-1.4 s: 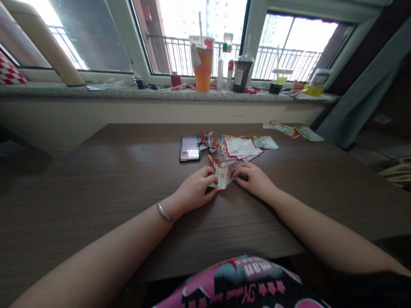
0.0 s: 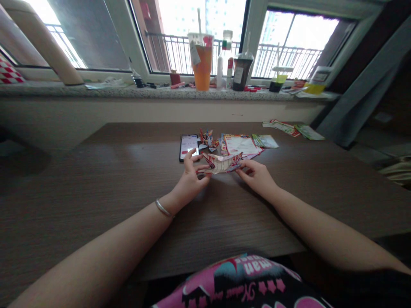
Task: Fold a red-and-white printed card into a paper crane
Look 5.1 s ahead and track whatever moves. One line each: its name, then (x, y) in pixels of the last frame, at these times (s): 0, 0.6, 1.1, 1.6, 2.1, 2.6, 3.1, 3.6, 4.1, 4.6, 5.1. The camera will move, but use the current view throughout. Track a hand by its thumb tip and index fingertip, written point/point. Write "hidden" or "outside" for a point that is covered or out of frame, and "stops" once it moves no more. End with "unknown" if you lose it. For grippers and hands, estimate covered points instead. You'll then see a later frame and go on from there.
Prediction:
left hand: (211, 174)/(196, 150) (212, 172)/(210, 157) (214, 172)/(214, 165) (218, 178)/(211, 155) (215, 172)/(208, 155) (220, 178)/(210, 152) (217, 173)/(218, 162) (211, 167)/(215, 160) (218, 176)/(220, 165) (215, 173)/(218, 170) (215, 173)/(217, 171)
right hand: (237, 171)/(235, 170) (237, 169)/(237, 168) (236, 170)/(240, 173) (235, 172)/(233, 171) (231, 176)/(231, 175) (237, 168)/(239, 169) (234, 171)/(234, 170) (233, 175)/(233, 175) (234, 172)/(238, 164) (236, 167)/(244, 151) (233, 170)/(237, 171)

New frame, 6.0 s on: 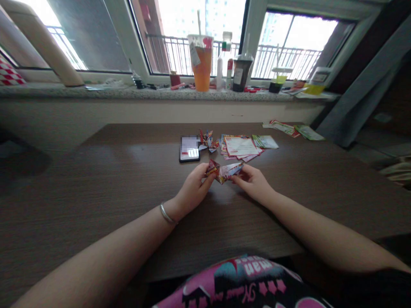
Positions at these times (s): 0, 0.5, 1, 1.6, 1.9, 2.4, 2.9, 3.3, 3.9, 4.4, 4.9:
red-and-white printed folded card: (223, 172) (222, 176) (222, 177) (224, 178) (224, 177) (225, 180) (222, 182) (221, 183) (221, 173) (221, 179) (222, 184)
left hand: (215, 174)/(216, 175) (217, 176)/(220, 174) (219, 177)/(219, 177) (222, 178)/(219, 178) (223, 178)/(221, 176) (222, 176)/(223, 174) (221, 179)/(220, 177) (219, 178)/(219, 176) (222, 165)/(221, 166) (221, 170)/(219, 174) (222, 176)/(221, 176)
right hand: (230, 178)/(228, 175) (230, 180)/(230, 182) (229, 179)/(228, 175) (228, 180)/(229, 175) (230, 175)/(227, 174) (227, 178)/(228, 177) (225, 180)/(226, 179) (223, 177)/(226, 176) (221, 168)/(225, 166) (221, 174)/(225, 173) (221, 177)/(224, 177)

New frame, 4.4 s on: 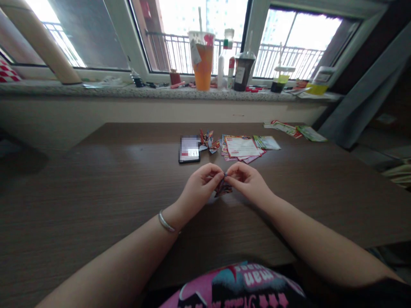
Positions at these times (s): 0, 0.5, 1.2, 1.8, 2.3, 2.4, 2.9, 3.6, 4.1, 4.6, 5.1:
red-and-white printed folded card: (223, 186) (225, 190) (222, 192) (225, 190) (224, 190) (222, 187) (221, 183) (218, 172) (218, 172) (223, 164) (222, 161)
left hand: (224, 176)/(222, 180) (225, 182)/(223, 182) (226, 178)/(221, 182) (230, 185)/(226, 178) (227, 181)/(226, 177) (225, 178)/(222, 172) (222, 176)/(219, 170) (221, 175)/(212, 165) (221, 174)/(213, 172) (223, 178)/(220, 177) (224, 177)/(221, 177)

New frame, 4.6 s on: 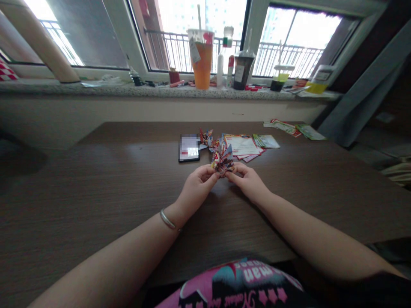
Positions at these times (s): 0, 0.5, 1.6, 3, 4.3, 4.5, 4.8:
red-and-white printed folded card: (222, 162) (222, 159) (226, 159) (219, 166) (220, 182) stops
left hand: (222, 176)/(220, 175) (223, 175)/(220, 175) (223, 174)/(219, 173) (210, 170)/(212, 155) (223, 177)/(223, 178) stops
right hand: (224, 173)/(227, 179) (223, 173)/(223, 174) (222, 172)/(220, 172) (227, 175)/(226, 165) (229, 176)/(226, 177) stops

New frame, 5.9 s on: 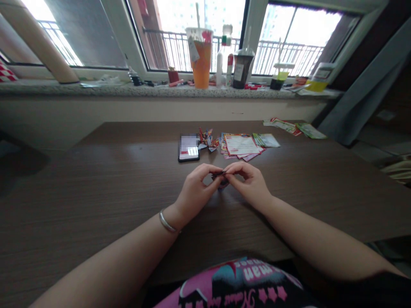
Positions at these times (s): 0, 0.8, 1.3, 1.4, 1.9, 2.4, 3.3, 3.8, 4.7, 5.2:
red-and-white printed folded card: (221, 178) (221, 179) (222, 178) (222, 179) (219, 172) (218, 176) (220, 173) (220, 174) (220, 180) (224, 189)
left hand: (222, 178)/(223, 174) (221, 177)/(221, 177) (226, 181)/(226, 179) (227, 182)/(226, 180) (223, 174)/(220, 174) (224, 176)/(219, 175) (215, 171)/(216, 162) (219, 172)/(218, 166) (222, 175)/(220, 175) (220, 188)/(223, 184)
right hand: (227, 175)/(227, 176) (224, 176)/(224, 174) (225, 174)/(225, 172) (227, 173)/(227, 173) (224, 174)/(227, 170) (224, 172)/(224, 172) (223, 175)/(222, 169) (224, 172)/(224, 167) (223, 171)/(226, 172) (225, 179)/(226, 180)

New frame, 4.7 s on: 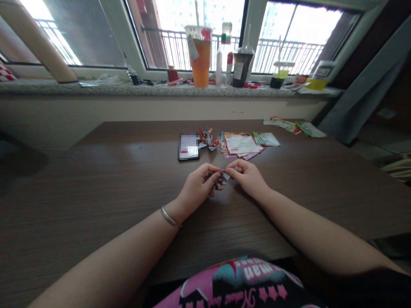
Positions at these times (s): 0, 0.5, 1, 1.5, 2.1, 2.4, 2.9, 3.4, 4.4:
red-and-white printed folded card: (220, 179) (224, 188) (226, 184) (229, 182) (227, 183) (226, 182) (225, 181) stops
left hand: (223, 174)/(220, 174) (220, 187)/(224, 183) (222, 190)/(222, 190) (224, 196)/(233, 191) (224, 196)/(232, 191) (224, 198)/(229, 187) (221, 208)/(228, 188) (219, 210)/(224, 187) (220, 204)/(228, 188)
right hand: (223, 170)/(226, 171) (225, 177)/(226, 179) (224, 177)/(223, 175) (226, 175)/(225, 168) (228, 182)/(223, 175) (227, 181)/(222, 169) (228, 181)/(221, 168) stops

